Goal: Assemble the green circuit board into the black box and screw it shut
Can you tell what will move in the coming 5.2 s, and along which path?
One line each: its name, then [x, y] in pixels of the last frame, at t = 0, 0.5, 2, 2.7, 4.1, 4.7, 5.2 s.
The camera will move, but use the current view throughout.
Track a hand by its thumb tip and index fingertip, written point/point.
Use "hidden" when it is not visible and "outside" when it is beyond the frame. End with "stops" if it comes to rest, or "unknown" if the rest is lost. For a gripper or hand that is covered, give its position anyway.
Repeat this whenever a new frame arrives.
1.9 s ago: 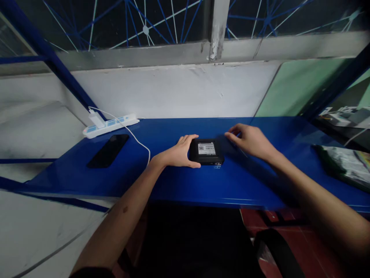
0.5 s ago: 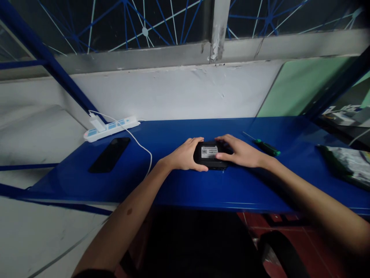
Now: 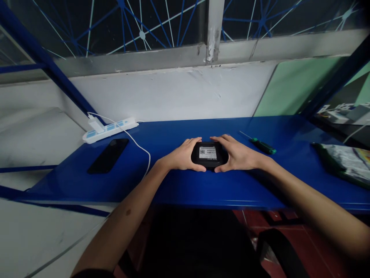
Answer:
black box cover with label and metal plate: [208, 154] [208, 154] [209, 149] [215, 143] [211, 141] stops
black box half with green circuit board: [209, 166] [209, 166] [206, 163] [170, 152] stops
left hand: [206, 172]/[202, 138] [206, 173]/[204, 139] [203, 173]/[195, 132] [164, 163]/[163, 131] [216, 156]/[221, 127] [218, 153]/[216, 126] [219, 153]/[212, 125]
right hand: [216, 172]/[210, 138] [216, 172]/[210, 136] [218, 164]/[216, 129] [222, 156]/[222, 124] [216, 165]/[217, 123] [216, 163]/[219, 122] [215, 164]/[217, 123]

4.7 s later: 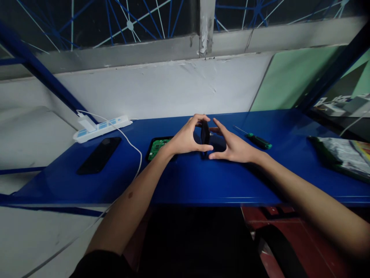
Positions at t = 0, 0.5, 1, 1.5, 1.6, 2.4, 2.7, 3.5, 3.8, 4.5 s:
black box cover with label and metal plate: [205, 137] [207, 136] [210, 133] [211, 132] [211, 132] [208, 141] [202, 139] [210, 158] stops
screwdriver with clear purple and red handle: hidden hidden hidden hidden hidden hidden hidden [232, 139] [231, 130] [226, 128]
left hand: [212, 149]/[210, 121] [213, 149]/[206, 120] [210, 146]/[206, 118] [207, 145]/[204, 119] [206, 144]/[203, 120] [203, 158]/[206, 126] [199, 157]/[198, 124] [208, 179]/[205, 142] [210, 179]/[205, 143] [210, 178]/[209, 144]
right hand: [210, 160]/[213, 117] [210, 160]/[211, 119] [208, 155]/[216, 116] [209, 152]/[218, 118] [209, 151]/[219, 117] [215, 161]/[212, 122] [215, 151]/[214, 118] [224, 136]/[222, 133] [224, 128]/[225, 115] [227, 123]/[229, 110]

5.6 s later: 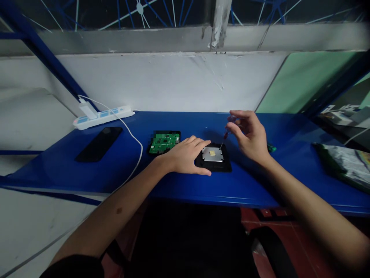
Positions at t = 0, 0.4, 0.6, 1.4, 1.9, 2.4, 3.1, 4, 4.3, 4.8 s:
right hand: [228, 126]/[231, 114] [228, 124]/[232, 114] [230, 124]/[230, 110] [232, 123]/[231, 112] [226, 129]/[230, 114] [234, 124]/[230, 113] [228, 127]/[229, 111] [236, 123]/[232, 110] [229, 125]/[230, 113] [233, 124]/[232, 110]

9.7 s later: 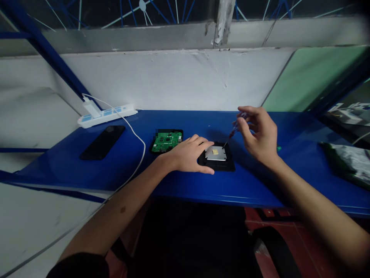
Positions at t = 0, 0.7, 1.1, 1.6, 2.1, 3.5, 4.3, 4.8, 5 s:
screwdriver with clear purple and red handle: [234, 130] [234, 131] [237, 127] [227, 127] [226, 127] [232, 141] stops
left hand: [215, 173]/[215, 144] [214, 174]/[216, 145] [214, 174]/[215, 145] [212, 147]/[207, 141] [213, 150]/[210, 141] [211, 175]/[215, 147] [210, 178]/[215, 150] stops
right hand: [241, 121]/[238, 110] [241, 122]/[238, 107] [248, 119]/[246, 105] [232, 123]/[235, 117] [232, 123]/[235, 117] [234, 127]/[233, 118] [234, 129]/[234, 126] [235, 126]/[235, 121] [239, 124]/[235, 124]

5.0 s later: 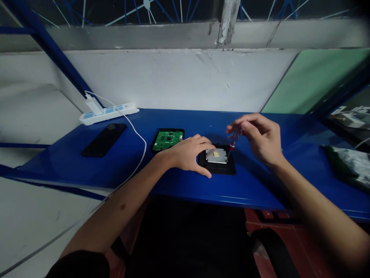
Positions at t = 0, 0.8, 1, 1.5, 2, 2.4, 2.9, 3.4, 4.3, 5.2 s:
right hand: [242, 124]/[237, 124] [244, 128]/[244, 126] [240, 127]/[243, 124] [239, 124]/[243, 124] [243, 123]/[243, 125] [246, 121]/[243, 118] [246, 124]/[246, 115] [235, 130]/[237, 126] [250, 126]/[241, 124] [249, 124]/[238, 122]

